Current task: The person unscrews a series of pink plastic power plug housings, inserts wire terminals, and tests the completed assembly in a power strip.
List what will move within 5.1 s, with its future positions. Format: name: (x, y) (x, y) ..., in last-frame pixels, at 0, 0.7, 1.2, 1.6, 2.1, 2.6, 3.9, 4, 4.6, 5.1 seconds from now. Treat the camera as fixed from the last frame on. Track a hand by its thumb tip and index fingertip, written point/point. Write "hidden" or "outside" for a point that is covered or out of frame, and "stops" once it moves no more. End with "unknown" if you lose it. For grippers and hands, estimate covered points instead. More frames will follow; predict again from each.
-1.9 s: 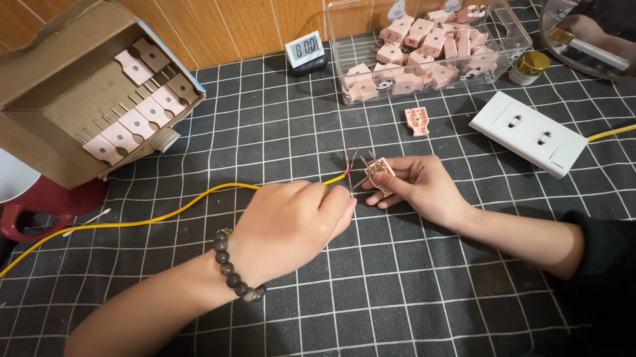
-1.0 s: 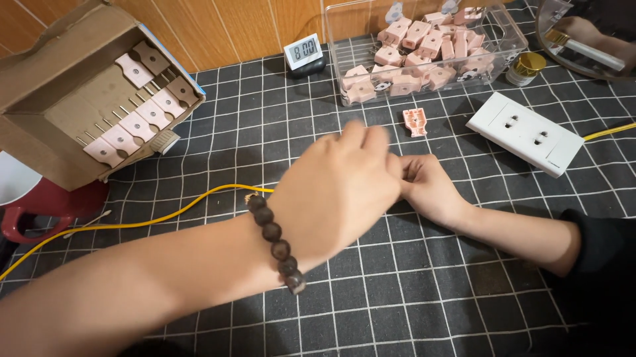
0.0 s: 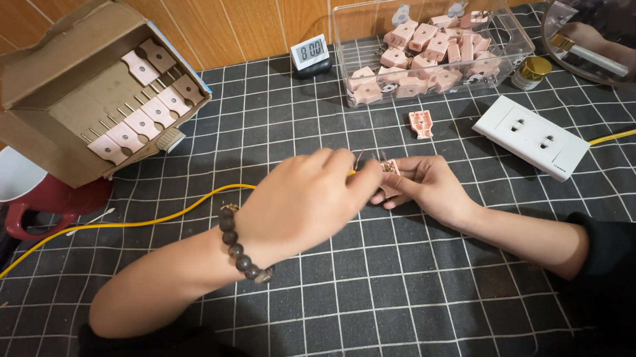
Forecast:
pink two-prong plug: (391, 174) (443, 103) (397, 173) (418, 143) (418, 141) (407, 152) (398, 159) (398, 158) (392, 158) (389, 162)
pink plug cover half: (421, 124) (419, 121) (374, 196) (378, 198) (381, 160) (375, 151) (375, 162) (374, 161) (381, 159) (385, 162)
yellow-handled screwdriver: (353, 173) (322, 129) (310, 137) stops
left hand: (350, 176)/(352, 181) (318, 135)/(321, 126) (362, 178)/(359, 172) (372, 201)/(371, 197) (374, 157)/(375, 153) (363, 143)/(368, 144) (377, 181)/(375, 142) (375, 180)/(373, 142) (392, 178)/(388, 136) (391, 187)/(387, 149)
right hand: (382, 176)/(368, 177) (438, 98)/(432, 102) (390, 166)/(375, 183) (414, 135)/(401, 147) (416, 131)/(400, 145) (407, 143)/(389, 159) (394, 151)/(380, 157) (393, 150)/(379, 155) (406, 149)/(371, 153) (384, 167)/(369, 154)

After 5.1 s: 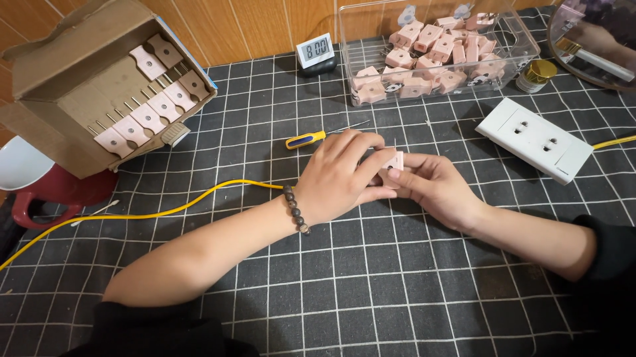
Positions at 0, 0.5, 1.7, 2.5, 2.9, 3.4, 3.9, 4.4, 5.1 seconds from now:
yellow-handled screwdriver: (319, 136) (320, 123) (356, 176) (359, 190) (361, 183) (364, 175) (361, 172) (360, 176) (353, 176)
left hand: (396, 189)/(393, 152) (298, 135)/(305, 122) (358, 185)/(325, 187) (387, 205)/(377, 173) (339, 181)/(344, 190) (369, 185)/(371, 174) (356, 177)/(367, 168) (391, 196)/(379, 157) (341, 179)/(373, 150)
right hand: (389, 170)/(374, 157) (391, 160)/(378, 159) (386, 176)/(368, 169) (383, 181)/(369, 171) (381, 178)/(369, 179) (385, 175)/(373, 169) (386, 174)/(374, 171) (386, 174)/(373, 167) (383, 171)/(372, 174)

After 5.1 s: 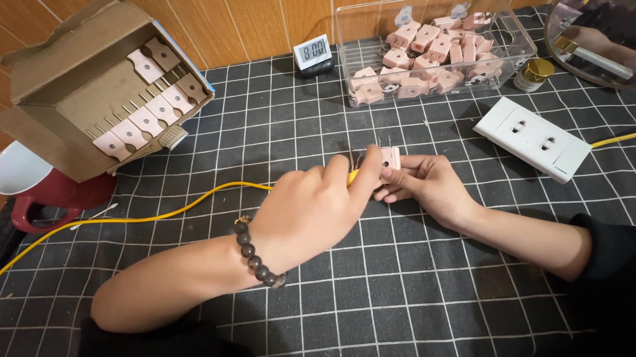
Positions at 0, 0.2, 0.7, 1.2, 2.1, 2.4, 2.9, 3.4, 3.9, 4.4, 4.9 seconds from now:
pink two-prong plug: (391, 160) (388, 158) (396, 155) (417, 144) (438, 131) (419, 132) (428, 127) (424, 132) (402, 134) (351, 58) (376, 120)
yellow-handled screwdriver: (353, 177) (354, 178) (359, 180) (367, 160) (358, 158) (373, 151) (365, 153) (367, 156) (323, 126) (297, 134) (297, 134)
left hand: (342, 180)/(373, 151) (370, 181)/(378, 185) (360, 186)/(359, 186) (366, 169)/(332, 182) (367, 167)/(348, 180) (354, 158)/(366, 148) (347, 152)/(366, 144) (333, 171)/(375, 145) (317, 135)/(319, 125) (582, 179)/outside outside
right hand: (383, 171)/(373, 174) (388, 172)/(373, 162) (389, 166)/(376, 164) (404, 162)/(395, 142) (422, 150)/(417, 142) (408, 153)/(405, 137) (421, 145)/(417, 148) (418, 151)/(414, 124) (405, 146)/(407, 153) (363, 68)/(373, 74) outside/(348, 4)

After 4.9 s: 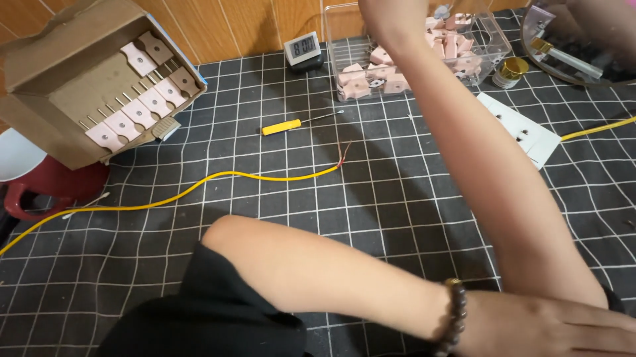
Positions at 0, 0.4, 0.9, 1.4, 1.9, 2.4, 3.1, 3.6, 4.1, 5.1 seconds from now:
pink two-prong plug: (371, 114) (389, 158) (393, 166) (392, 167) (393, 152) (331, 173) (494, 32) (533, 58) (220, 50) (125, 78)
yellow-handled screwdriver: (295, 123) (295, 123) (299, 122) (343, 186) (312, 133) (303, 137) (286, 143) stops
left hand: outside (339, 176)/(339, 169) (294, 126)/(303, 110) (343, 196)/(337, 183) (314, 141)/(312, 131) (336, 146)/(345, 134) (522, 48)/outside (543, 73)/(546, 22) (240, 45)/(225, 29) (131, 85)/(109, 81)
right hand: outside/(344, 1) (387, 167)/(380, 158) (391, 171)/(372, 156) (403, 172)/(371, 156) (405, 152)/(383, 149) (326, 181)/(311, 163) (212, 260)/(201, 257) (201, 319)/(175, 324) outside (397, 268)/(375, 278)

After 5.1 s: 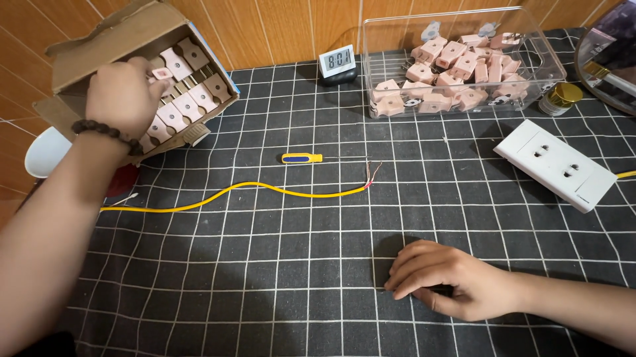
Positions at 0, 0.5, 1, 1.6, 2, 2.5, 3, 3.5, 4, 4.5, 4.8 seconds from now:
pink two-prong plug: (161, 76) (160, 75) (230, 56) stops
yellow-handled screwdriver: (316, 158) (316, 158) (316, 158) (316, 158) (316, 158) (316, 158) (316, 158) (313, 154) (307, 144) (320, 171) (333, 167)
cardboard box of plugs: (144, 81) (144, 81) (149, 81) (221, 73) stops
pink two-prong plug: (386, 89) (386, 89) (386, 89) (386, 89) (386, 89) (386, 89) (386, 89) (386, 89) (377, 80) (434, 67) (411, 159)
yellow cable with stripped end: (206, 201) (206, 201) (206, 201) (206, 201) (206, 201) (206, 201) (206, 201) (206, 201) (206, 201) (202, 181) (210, 181)
left hand: (165, 81)/(145, 76) (148, 76)/(151, 89) (137, 61)/(120, 43) (213, 39)/(194, 22) (197, 44)/(207, 17) (231, 102)/(239, 77) (258, 103)/(260, 108) (301, 168)/(314, 151) (297, 156)/(307, 136) (325, 176)/(320, 171) (336, 177)/(344, 167)
right hand: (417, 293)/(393, 301) (411, 294)/(393, 301) (409, 293)/(392, 299) (404, 292)/(385, 297) (405, 294)/(388, 301) (406, 292)/(387, 299) (404, 292)/(387, 300) (398, 62)/(390, 60) (382, 88)/(379, 80) (425, 83)/(442, 79) (407, 169)/(394, 161)

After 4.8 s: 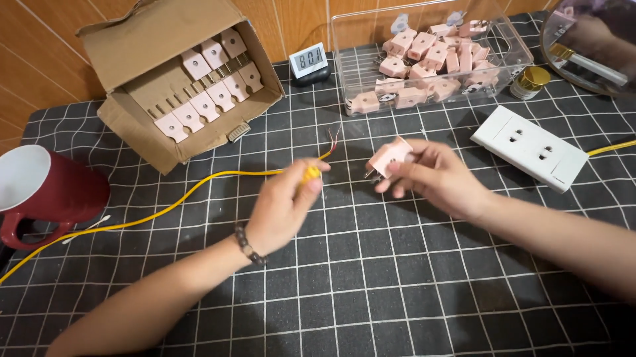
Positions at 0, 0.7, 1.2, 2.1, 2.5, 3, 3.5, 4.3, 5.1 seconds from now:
yellow-handled screwdriver: (312, 174) (323, 175) (324, 179) (319, 186) (331, 194) (334, 184) (337, 192) (326, 211) (330, 188)
pink two-prong plug: (391, 158) (391, 161) (400, 161) (398, 163) (397, 166) (405, 160) (408, 163) (389, 186) (411, 173)
left hand: (319, 180)/(326, 169) (316, 184)/(327, 167) (317, 187)/(330, 172) (316, 189)/(338, 181) (326, 199)/(346, 191) (329, 185)/(338, 178) (328, 199)/(350, 188) (314, 225)/(331, 205) (310, 184)/(332, 180)
right hand: (389, 166)/(375, 158) (407, 158)/(373, 157) (400, 173)/(385, 164) (416, 163)/(384, 143) (412, 165)/(383, 150) (410, 167)/(395, 150) (425, 157)/(389, 155) (392, 195)/(379, 172) (407, 185)/(398, 156)

